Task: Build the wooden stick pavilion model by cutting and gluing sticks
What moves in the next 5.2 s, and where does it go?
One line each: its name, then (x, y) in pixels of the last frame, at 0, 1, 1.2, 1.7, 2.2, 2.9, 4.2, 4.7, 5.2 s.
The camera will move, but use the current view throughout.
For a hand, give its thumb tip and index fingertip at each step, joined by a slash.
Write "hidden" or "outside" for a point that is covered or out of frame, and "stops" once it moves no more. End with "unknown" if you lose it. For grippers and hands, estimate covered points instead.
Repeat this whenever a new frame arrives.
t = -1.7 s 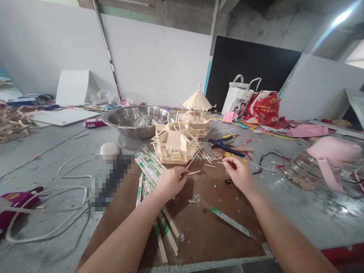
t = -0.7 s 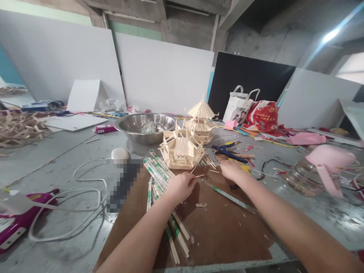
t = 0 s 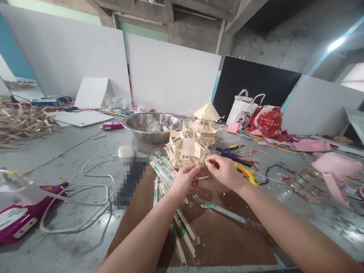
short wooden stick: (196, 168) (203, 177) stops
left hand: (201, 167)/(204, 172) (203, 180)/(203, 183) (201, 181)/(202, 184) (199, 182)/(201, 185) (199, 183)/(200, 186) (198, 181)/(200, 184) (201, 178)/(198, 185) (199, 180)/(199, 184) (199, 180)/(199, 183)
right hand: (208, 164)/(206, 165) (219, 165)/(216, 166) (220, 166)/(216, 165) (216, 168)/(214, 166) (220, 166)/(215, 164) (220, 171)/(215, 167) (219, 170)/(214, 168) (211, 173)/(211, 168) (215, 170)/(213, 169)

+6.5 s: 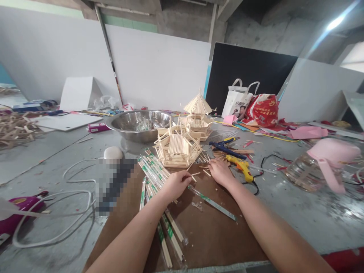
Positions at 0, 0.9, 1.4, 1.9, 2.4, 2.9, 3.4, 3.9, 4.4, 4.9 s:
short wooden stick: (195, 174) (195, 174) (195, 174) (195, 174) (187, 166) (196, 168) (194, 159) stops
left hand: (190, 178)/(191, 181) (190, 178)/(191, 182) (190, 178)/(192, 182) (190, 178)/(191, 182) (187, 169)/(186, 164) (194, 173)/(195, 179) (192, 157)/(192, 162) (192, 158)/(192, 160) (191, 161)/(190, 165) (196, 168)/(193, 174)
right hand: (209, 166)/(208, 166) (213, 166)/(211, 166) (217, 169)/(214, 169) (219, 172)/(217, 173) (211, 167)/(208, 167) (204, 168)/(202, 160) (201, 175)/(197, 175) (201, 176)/(197, 177) (210, 164)/(207, 165) (214, 170)/(213, 171)

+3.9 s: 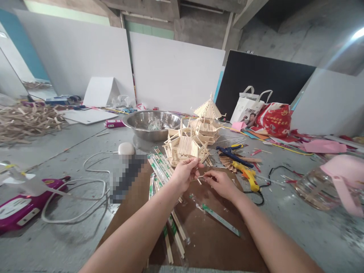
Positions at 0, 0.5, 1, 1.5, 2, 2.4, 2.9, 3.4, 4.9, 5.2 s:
short wooden stick: (201, 161) (202, 161) (203, 163) (202, 163) (202, 174) (205, 184) (209, 189) stops
short wooden stick: hidden hidden (211, 176) (211, 171) (212, 169) (207, 176) (204, 167) (202, 162) (198, 152) (199, 152)
left hand: (199, 159)/(199, 162) (198, 163)/(197, 166) (203, 170)/(199, 175) (201, 170)/(197, 175) (197, 177)/(199, 176) (203, 178)/(206, 177) (204, 172)/(202, 178) (202, 167)/(201, 173) (198, 157)/(198, 163) (198, 158)/(199, 162)
right hand: (206, 178)/(203, 179) (216, 168)/(213, 169) (219, 174)/(219, 175) (214, 179)/(213, 181) (217, 173)/(216, 176) (211, 178)/(210, 180) (211, 171)/(208, 166) (202, 162)/(202, 162) (197, 154)/(199, 157) (197, 153)/(199, 156)

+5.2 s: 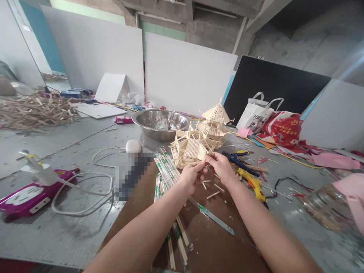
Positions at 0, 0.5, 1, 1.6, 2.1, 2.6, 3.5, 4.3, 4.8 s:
blue-handled cutter: (238, 161) (238, 161) (238, 161) (238, 161) (238, 161) (238, 161) (239, 147) (251, 158) (242, 167)
short wooden stick: (206, 155) (207, 156) (206, 156) (210, 163) (215, 176) (209, 177) (207, 182) (207, 169) (215, 176)
left hand: (206, 161)/(206, 165) (205, 163)/(207, 164) (204, 161)/(207, 163) (208, 167)/(211, 169) (217, 178)/(215, 177) (210, 178)/(210, 181) (206, 183)/(206, 188) (206, 168)/(207, 177) (214, 174)/(212, 185)
right hand: (205, 157)/(206, 159) (205, 156)/(207, 159) (206, 155)/(206, 159) (210, 166)/(209, 169) (222, 179)/(218, 181) (250, 162)/(247, 162) (248, 155)/(248, 152) (251, 180)/(247, 180) (239, 197)/(228, 183)

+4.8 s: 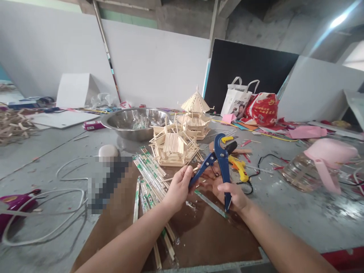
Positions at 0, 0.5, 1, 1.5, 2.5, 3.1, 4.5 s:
blue-handled cutter: (220, 155) (239, 162) (206, 176) stops
left hand: (192, 167)/(192, 178) (194, 170)/(194, 182) (195, 172)/(195, 181) (196, 172)/(196, 182) (196, 172)/(195, 185) (198, 172)/(195, 186) (199, 176)/(196, 188)
right hand: (218, 185)/(207, 173) (219, 179)/(219, 167) (210, 188)/(209, 168) (211, 187)/(208, 169) (210, 188)/(209, 170) (209, 187)/(208, 173) (214, 186)/(212, 180)

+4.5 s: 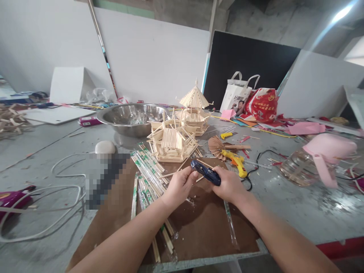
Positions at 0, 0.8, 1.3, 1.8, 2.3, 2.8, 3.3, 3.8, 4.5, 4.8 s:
left hand: (197, 172)/(194, 183) (193, 174)/(198, 170) (189, 170)/(189, 174) (195, 175)/(193, 183) (199, 176)/(192, 189) (198, 176)/(192, 188) (198, 176)/(192, 187) (197, 173)/(192, 184) (193, 173)/(194, 176) (191, 173)/(194, 171)
right hand: (212, 182)/(211, 176) (211, 180)/(207, 166) (209, 185)/(205, 168) (206, 183)/(205, 168) (211, 183)/(206, 169) (209, 184)/(206, 169) (209, 185)/(206, 173) (211, 183)/(211, 178) (211, 181)/(209, 170) (211, 183)/(205, 166)

